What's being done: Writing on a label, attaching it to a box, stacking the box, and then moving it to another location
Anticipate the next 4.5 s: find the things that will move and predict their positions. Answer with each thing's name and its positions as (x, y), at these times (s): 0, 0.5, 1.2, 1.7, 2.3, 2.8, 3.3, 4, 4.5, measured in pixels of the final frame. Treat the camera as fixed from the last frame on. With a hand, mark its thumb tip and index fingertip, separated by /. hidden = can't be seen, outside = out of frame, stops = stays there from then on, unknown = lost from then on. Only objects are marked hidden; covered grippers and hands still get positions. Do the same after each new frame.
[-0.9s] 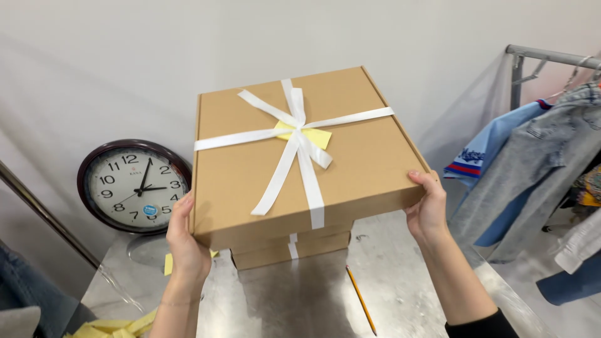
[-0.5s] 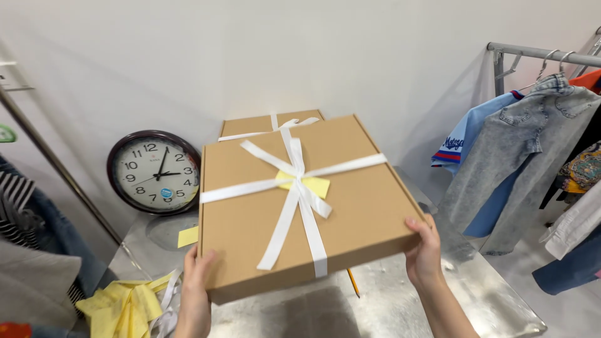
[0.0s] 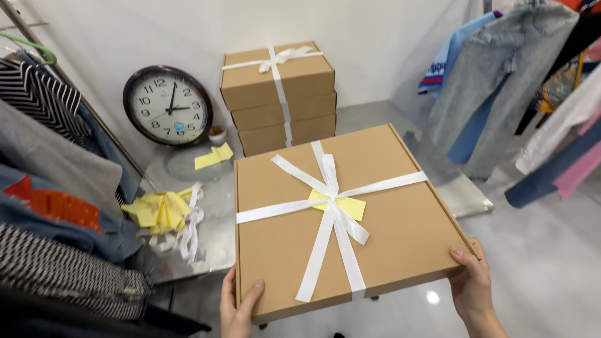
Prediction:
cardboard box with white ribbon and yellow label: (340, 221) (356, 301) outside outside hidden hidden outside outside outside
left hand: (259, 283)/(241, 265) outside outside unknown
right hand: (456, 252)/(462, 255) (498, 336)/(501, 337) outside unknown

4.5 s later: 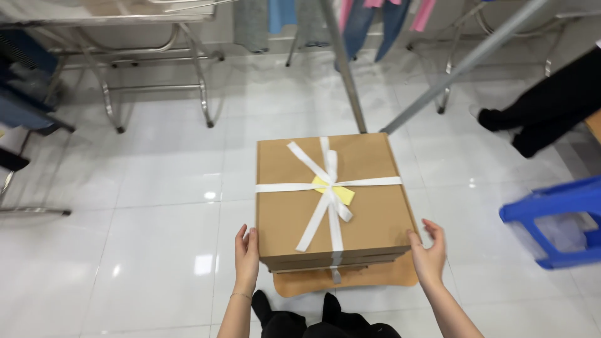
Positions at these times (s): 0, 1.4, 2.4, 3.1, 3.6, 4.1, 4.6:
left hand: (252, 231)/(246, 226) outside outside outside outside outside outside
right hand: (411, 233)/(422, 221) (84, 111)/(81, 108) outside outside outside outside outside

